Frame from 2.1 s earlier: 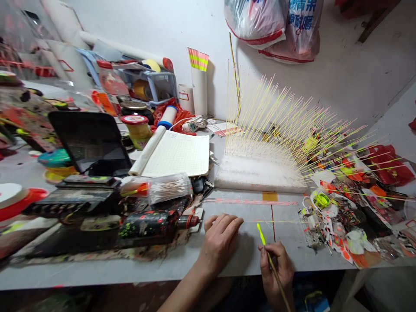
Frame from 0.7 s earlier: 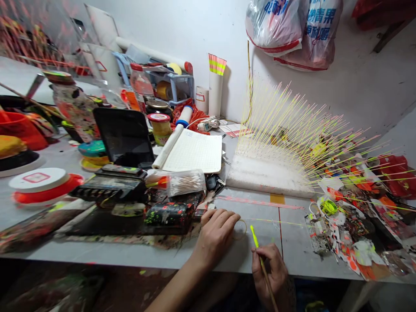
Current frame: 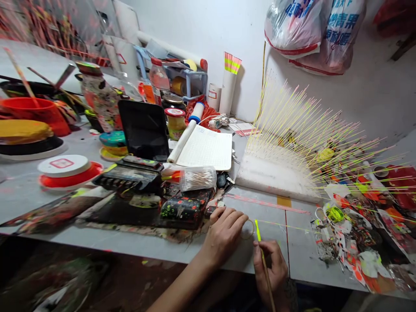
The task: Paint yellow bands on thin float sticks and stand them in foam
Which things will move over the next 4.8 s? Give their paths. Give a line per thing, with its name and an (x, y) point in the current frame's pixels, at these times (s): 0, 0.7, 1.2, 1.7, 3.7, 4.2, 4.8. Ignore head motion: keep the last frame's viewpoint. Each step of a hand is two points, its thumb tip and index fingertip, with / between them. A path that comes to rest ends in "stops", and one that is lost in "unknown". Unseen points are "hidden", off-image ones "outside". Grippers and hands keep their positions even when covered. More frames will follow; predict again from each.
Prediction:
wooden paintbrush with yellow tip: (265, 267) (256, 268) (251, 265) (252, 263) hidden (332, 283) (384, 250)
thin pink float stick: (273, 224) (272, 224) (268, 224) (268, 222) (283, 167) hidden hidden
left hand: (242, 220)/(249, 220) (237, 220)/(245, 219) (234, 219)/(243, 219) (233, 219)/(242, 219) (284, 169)/(284, 170) (279, 194)/(277, 193) (263, 199)/(258, 198)
right hand: (259, 249)/(256, 247) (253, 256)/(249, 254) (247, 248)/(242, 246) (249, 246)/(244, 246) unknown

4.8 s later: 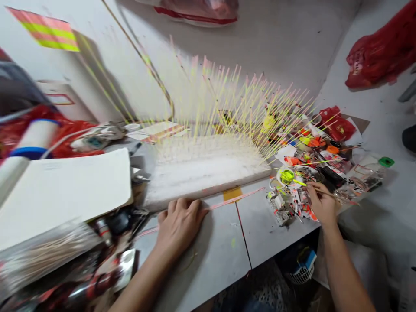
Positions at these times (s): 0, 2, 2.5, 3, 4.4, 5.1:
wooden paintbrush with yellow tip: (325, 192) hidden hidden (334, 210) (293, 244) (291, 243)
thin pink float stick: (208, 209) (221, 251) (225, 249) (204, 240) (220, 229) (220, 228)
left hand: (206, 208)/(201, 209) (207, 254)/(219, 251) (209, 255)/(221, 252) (191, 250)/(205, 246) (200, 240)/(206, 237) (213, 243)/(214, 230)

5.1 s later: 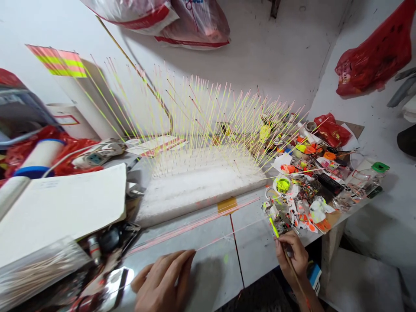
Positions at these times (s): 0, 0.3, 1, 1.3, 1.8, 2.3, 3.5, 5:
wooden paintbrush with yellow tip: (287, 257) (282, 265) (277, 267) (278, 265) (277, 269) (267, 272) (254, 280) (244, 286)
thin pink float stick: (211, 243) (211, 244) (208, 245) (208, 246) (208, 246) (202, 251) stops
left hand: (203, 260)/(204, 245) (189, 257)/(194, 252) (189, 259)/(193, 254) (189, 259)/(193, 254) (188, 261)/(192, 255) (187, 261)/(193, 257) stops
right hand: (279, 243)/(278, 243) (272, 247)/(271, 248) (267, 247)/(265, 247) (268, 245)/(266, 245) (267, 250)/(264, 252) (257, 253)/(254, 254) (247, 262)/(243, 264) (237, 270)/(233, 272)

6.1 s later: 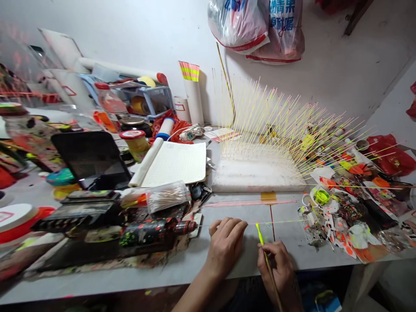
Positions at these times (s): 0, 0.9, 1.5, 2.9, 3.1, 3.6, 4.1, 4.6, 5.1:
wooden paintbrush with yellow tip: (269, 267) (261, 276) (259, 274) (247, 270) (248, 269) (235, 274) (229, 272) (234, 271) (237, 286)
thin pink float stick: (260, 224) (251, 223) (251, 224) (250, 225) (250, 225) (248, 225) (246, 226) (246, 225) (254, 228)
left hand: (242, 226)/(248, 226) (216, 228)/(224, 226) (216, 229)/(225, 228) (214, 230)/(224, 228) (213, 230)/(224, 228) (207, 231)/(219, 228) (204, 232)/(218, 228) (205, 232)/(217, 229) (208, 226)/(216, 229)
right hand: (264, 251)/(260, 251) (255, 258)/(250, 256) (252, 252)/(248, 251) (241, 255)/(238, 255) (243, 256)/(240, 254) (231, 261)/(224, 261) (226, 257)/(220, 258) (231, 259)/(225, 259) (238, 278)/(231, 289)

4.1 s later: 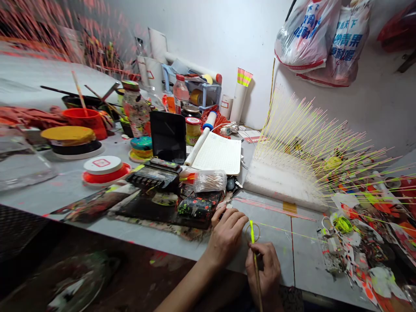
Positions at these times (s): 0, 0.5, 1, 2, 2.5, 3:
wooden paintbrush with yellow tip: (256, 266) (260, 267) (268, 282) (314, 269) (321, 274) (378, 281)
thin pink float stick: (276, 228) (276, 227) (284, 233) (293, 181) (293, 183) hidden
left hand: (239, 222)/(250, 222) (240, 222)/(249, 223) (245, 217)/(250, 222) (294, 180)/(295, 181) (295, 186)/(294, 183) (266, 203)/(264, 206)
right hand: (255, 252)/(249, 250) (258, 255)/(252, 253) (267, 276)/(264, 282) (312, 268)/(312, 270) (318, 272)/(317, 270) (361, 255)/(363, 257)

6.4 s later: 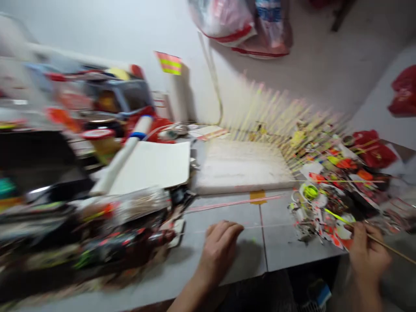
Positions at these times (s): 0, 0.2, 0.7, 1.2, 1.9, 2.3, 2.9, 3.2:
wooden paintbrush with yellow tip: (369, 236) (372, 259) (332, 271) (312, 262) (311, 260) (314, 263) stops
thin pink float stick: (244, 228) (249, 221) stops
left hand: (237, 230)/(245, 232) (240, 226)/(244, 226) (238, 226)/(241, 224) (232, 227)/(235, 224) stops
right hand: (360, 230)/(356, 230) (350, 238)/(343, 233) (320, 247)/(319, 246) (303, 241)/(302, 241) stops

